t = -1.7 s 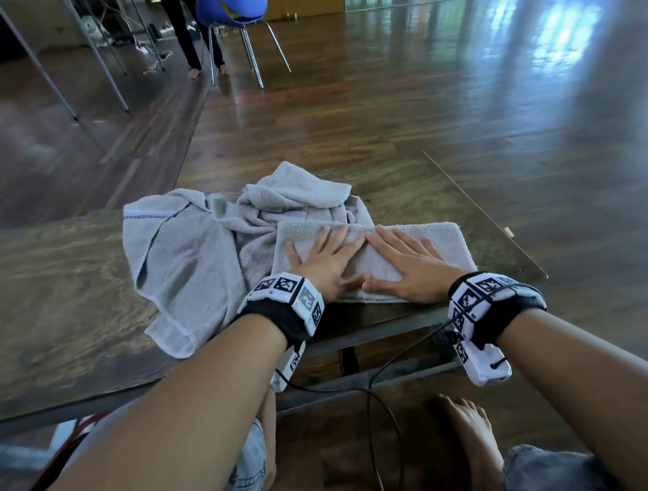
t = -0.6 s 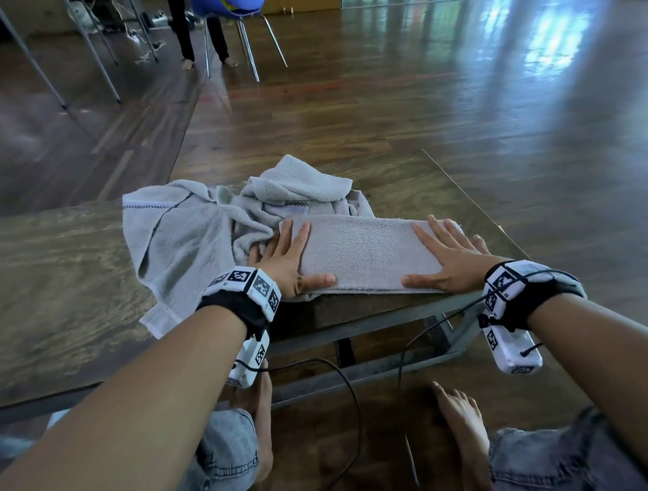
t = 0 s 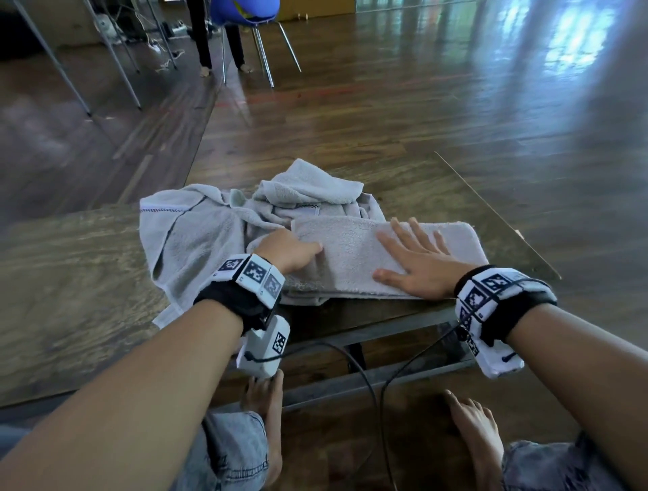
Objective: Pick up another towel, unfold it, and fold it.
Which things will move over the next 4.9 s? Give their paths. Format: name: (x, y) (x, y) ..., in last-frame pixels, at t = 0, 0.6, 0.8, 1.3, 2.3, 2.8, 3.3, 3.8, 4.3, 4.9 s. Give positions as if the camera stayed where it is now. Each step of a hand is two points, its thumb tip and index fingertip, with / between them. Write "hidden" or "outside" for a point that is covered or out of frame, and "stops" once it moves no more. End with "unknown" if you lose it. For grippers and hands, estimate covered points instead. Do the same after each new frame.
grey towel with checkered stripe: (377, 257) (375, 254) (377, 252) (426, 239) (436, 252) (434, 243) (435, 242) (439, 243) (445, 254) (431, 254)
left hand: (321, 243)/(292, 238) (325, 223)/(307, 228) (350, 200)/(332, 205) (415, 240)/(411, 225) (411, 270)/(416, 259) (463, 274)/(455, 266) (480, 271)/(474, 270) (498, 263)/(495, 260) (450, 244)/(445, 224) (421, 247)/(377, 227)
right hand: (372, 272)/(377, 230) (378, 264)/(374, 228) (387, 218)/(377, 229) (435, 236)/(432, 233) (469, 257)/(480, 250) (477, 265)/(481, 269) (479, 253)/(487, 268) (475, 238)/(485, 262) (471, 253)/(482, 229) (440, 271)/(448, 231)

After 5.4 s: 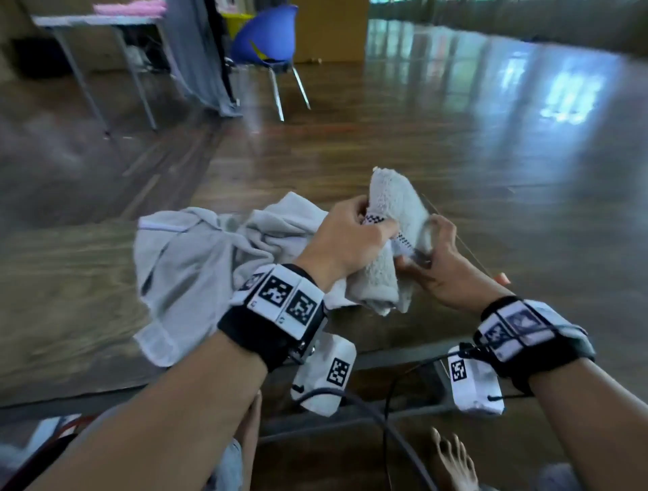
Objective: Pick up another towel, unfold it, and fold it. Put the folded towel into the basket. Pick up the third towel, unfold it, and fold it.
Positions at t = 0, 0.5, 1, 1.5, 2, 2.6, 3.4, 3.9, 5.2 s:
grey towel with checkered stripe: (393, 238) outside outside outside outside outside outside outside hidden
grey towel with checkered stripe: (289, 225) (289, 225) (289, 225) (289, 225) (289, 225) (289, 225) (289, 225) (289, 225) (335, 247)
left hand: (393, 225)/(394, 224) outside outside outside outside outside outside outside (389, 280)/(388, 293)
right hand: (384, 268)/(405, 224) outside/(22, 137) outside outside/(64, 484) outside outside outside (17, 120)/(27, 149) (376, 300)/(370, 264)

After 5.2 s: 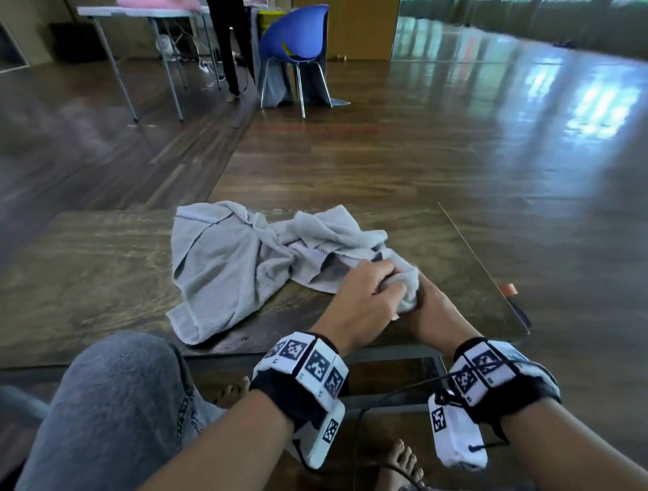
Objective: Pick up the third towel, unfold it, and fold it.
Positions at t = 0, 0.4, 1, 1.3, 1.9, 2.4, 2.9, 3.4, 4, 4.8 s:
grey towel with checkered stripe: (349, 248) (418, 259) (386, 214) (319, 251) (364, 252) (353, 241) (351, 267) (373, 255) (358, 302) (354, 314)
left hand: (401, 285)/(399, 295) (373, 284)/(364, 237) (309, 232)/(298, 257) (310, 188)/(319, 213) (320, 278)/(338, 269) (322, 223)/(330, 225) (340, 196)/(363, 175) (303, 190)/(315, 198) (339, 227)/(357, 236) (313, 298)/(290, 297)
right hand: (386, 301)/(384, 268) (418, 277)/(424, 257) (412, 208)/(410, 200) (328, 259)/(345, 249) (373, 204)/(370, 199) (377, 193)/(365, 198) (364, 186)/(393, 93) (487, 174)/(476, 194) (364, 268)/(373, 257) (437, 327)/(426, 334)

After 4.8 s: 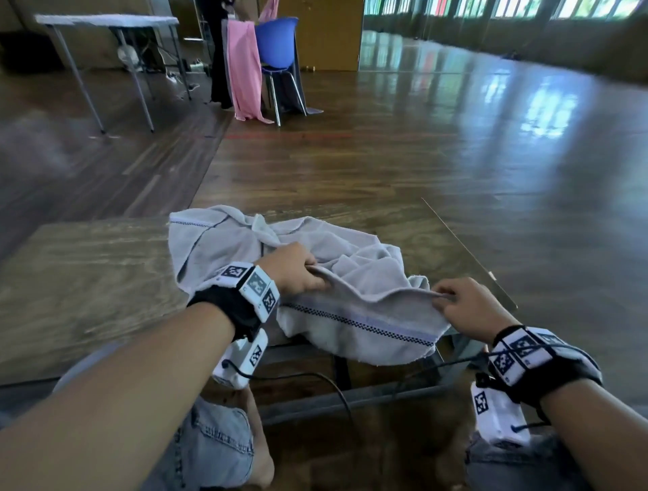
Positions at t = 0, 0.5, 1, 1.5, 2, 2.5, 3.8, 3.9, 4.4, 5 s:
grey towel with checkered stripe: (364, 299) (379, 250) (340, 165) (331, 169) (358, 197) (399, 253) (358, 256) (359, 249) (384, 263) (400, 257)
left hand: (325, 287)/(305, 286) (366, 216)/(352, 216) (285, 140)/(288, 140) (285, 147)/(282, 158) (285, 194)/(281, 200) (301, 234)/(307, 239) (317, 198)/(320, 204) (324, 203)/(321, 212) (372, 227)/(376, 214) (414, 204)/(411, 220)
right hand: (440, 305)/(431, 312) (400, 222)/(397, 220) (404, 138)/(397, 137) (393, 151)/(388, 148) (430, 203)/(428, 203) (502, 247)/(495, 254) (393, 211)/(402, 212) (394, 211)/(402, 212) (392, 244)/(396, 239) (409, 218)/(419, 212)

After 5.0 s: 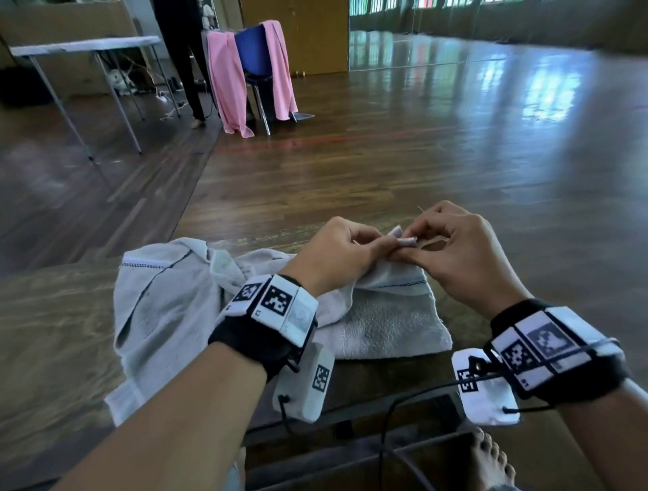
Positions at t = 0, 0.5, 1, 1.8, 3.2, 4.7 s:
grey towel with checkered stripe: (385, 309) (379, 312) (377, 313) (370, 291) (355, 191) (355, 296)
left hand: (397, 236)/(395, 257) (390, 240)/(390, 251) (370, 249)/(382, 254) (351, 253)/(333, 257) (216, 142)/(215, 149) (276, 250)/(272, 255)
right hand: (392, 253)/(405, 244) (389, 256)/(397, 248) (377, 250)/(378, 241) (412, 210)/(419, 204) (526, 153)/(542, 148) (436, 262)/(440, 255)

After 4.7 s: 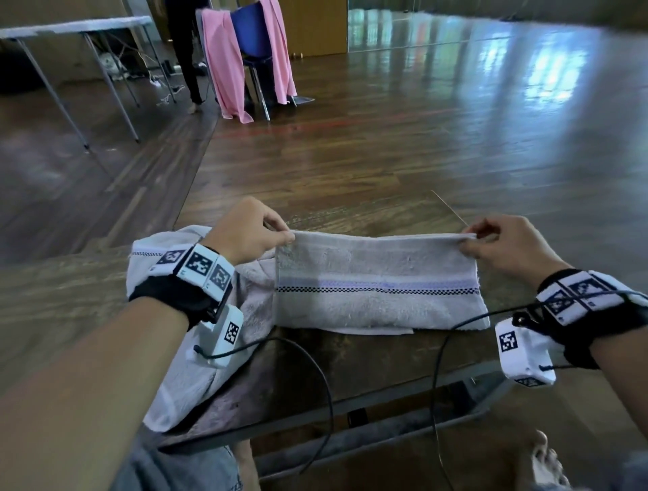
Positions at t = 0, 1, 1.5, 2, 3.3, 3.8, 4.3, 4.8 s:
grey towel with checkered stripe: (377, 281) (401, 299) (397, 300) (398, 300) (395, 302) (462, 309) (458, 312) (456, 321)
left hand: (295, 235)/(291, 241) (313, 320)/(299, 307) (303, 304)/(281, 317) (383, 321)/(374, 315) (327, 296)/(306, 300) (455, 328)/(452, 291) (441, 308)/(429, 289) (449, 298)/(432, 295)
right hand: (459, 246)/(463, 238) (507, 343)/(507, 329) (501, 322)/(507, 322) (422, 323)/(422, 327) (401, 330)/(418, 281) (473, 283)/(469, 296) (497, 310)/(512, 301) (480, 312)/(497, 324)

